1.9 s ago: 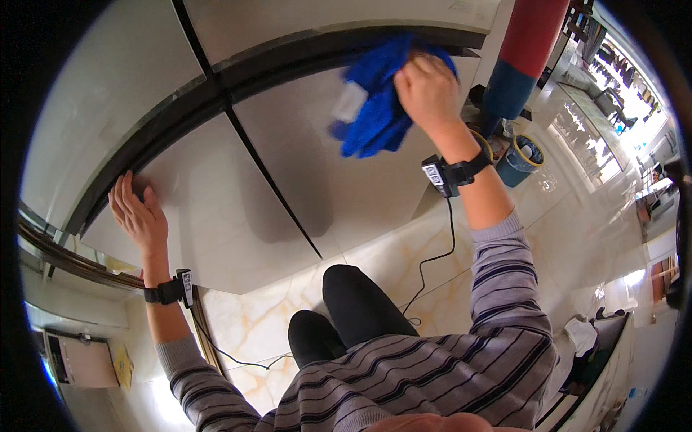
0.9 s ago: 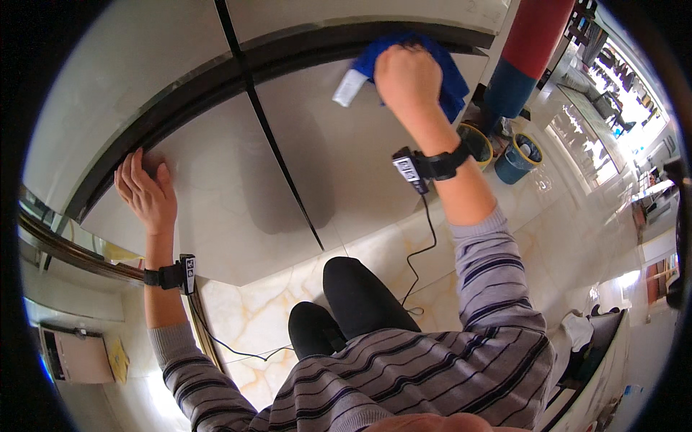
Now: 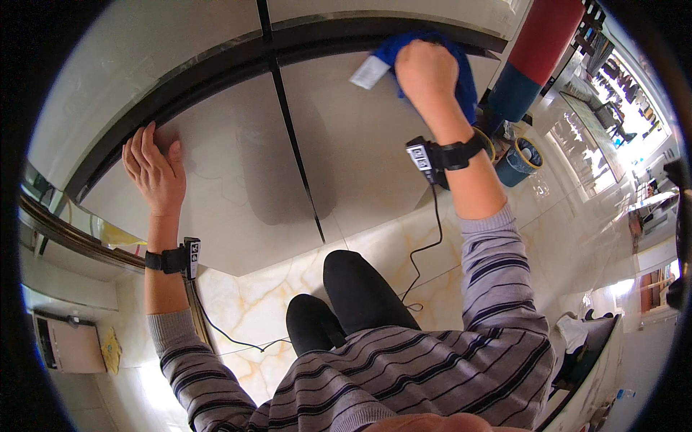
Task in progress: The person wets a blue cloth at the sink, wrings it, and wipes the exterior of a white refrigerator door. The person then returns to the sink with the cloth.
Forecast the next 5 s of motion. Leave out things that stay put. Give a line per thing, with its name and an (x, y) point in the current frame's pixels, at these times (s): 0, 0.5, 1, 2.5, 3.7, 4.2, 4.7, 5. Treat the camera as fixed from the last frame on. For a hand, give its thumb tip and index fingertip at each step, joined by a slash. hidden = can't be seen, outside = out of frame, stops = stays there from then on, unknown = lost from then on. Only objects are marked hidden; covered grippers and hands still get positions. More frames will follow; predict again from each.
blue cloth with white tag: (432, 67) (406, 92) (438, 65) (391, 75) (141, 137) (116, 200) (119, 226) (117, 220)
left hand: (175, 138)/(151, 123) (171, 144)/(153, 121) (179, 147)/(155, 118) (168, 152)/(155, 128) (184, 221)/(161, 211) (99, 237)/(84, 233) (85, 198)/(91, 195) (91, 183)/(94, 178)
right hand: (404, 50)/(412, 61) (421, 56)/(427, 61) (438, 63)/(434, 44) (377, 70)/(348, 45) (126, 181)/(98, 177) (99, 222)/(84, 222) (113, 202)/(98, 199) (115, 194)/(97, 184)

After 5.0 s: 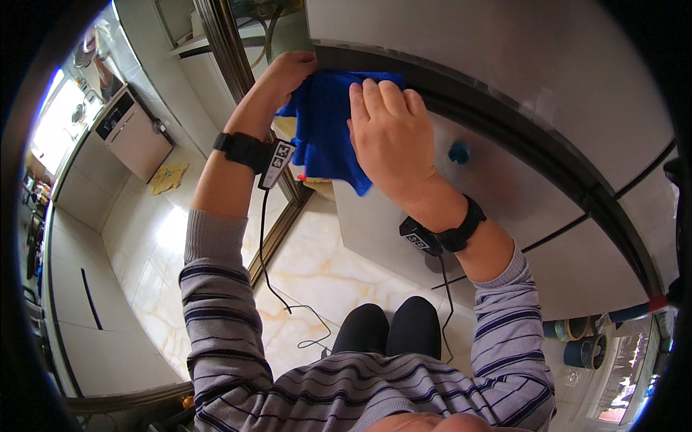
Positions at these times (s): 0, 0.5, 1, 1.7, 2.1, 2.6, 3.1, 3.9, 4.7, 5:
blue cloth with white tag: (327, 127) (325, 142) (324, 139) (316, 190) (350, 174) (393, 151) (372, 209) outside (56, 321) (40, 265)
left hand: (318, 63)/(323, 62) (324, 59)/(338, 61) (325, 63)/(334, 65) (320, 147)/(326, 153) (326, 119)/(336, 116) (401, 114)/(391, 95) (378, 225)/(393, 221) outside unknown
right hand: (364, 114)/(356, 85) (336, 103)/(329, 77) (326, 104)/(317, 87) (344, 200)/(341, 202) (424, 278)/(418, 272) (480, 318)/(476, 312) (473, 328)/(469, 326) outside (55, 253)/(71, 237) (72, 216)/(55, 190)

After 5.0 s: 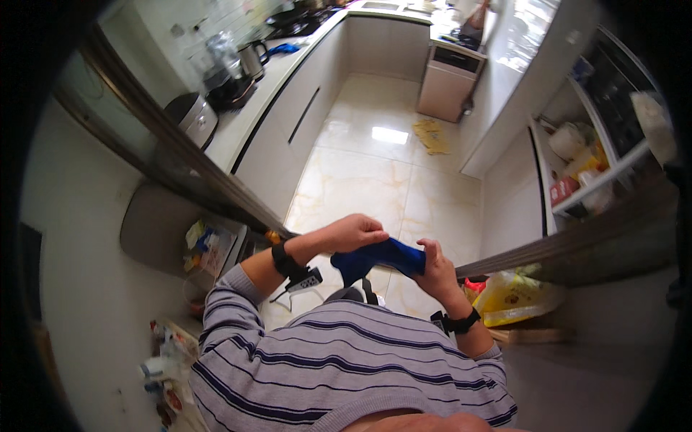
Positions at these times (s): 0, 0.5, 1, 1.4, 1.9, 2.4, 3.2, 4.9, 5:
blue cloth with white tag: (377, 257) (390, 165) (381, 88) (383, 69) (380, 41) (380, 30) (385, 4) (411, 15) (412, 15)
left hand: (387, 238)/(378, 243) (345, 159)/(348, 156) (354, 74)/(360, 78) (359, 58)/(359, 60) (361, 43)/(366, 39) (362, 30)/(366, 30) (373, 3)/(376, 4) (397, 12)/(399, 14) (397, 12)/(399, 14)
right hand: (413, 271)/(420, 244) (428, 152)/(424, 156) (413, 86)/(409, 88) (411, 66)/(409, 71) (399, 34)/(395, 36) (398, 28)/(397, 28) (397, 2)/(396, 3) (410, 19)/(410, 21) (410, 19)/(409, 21)

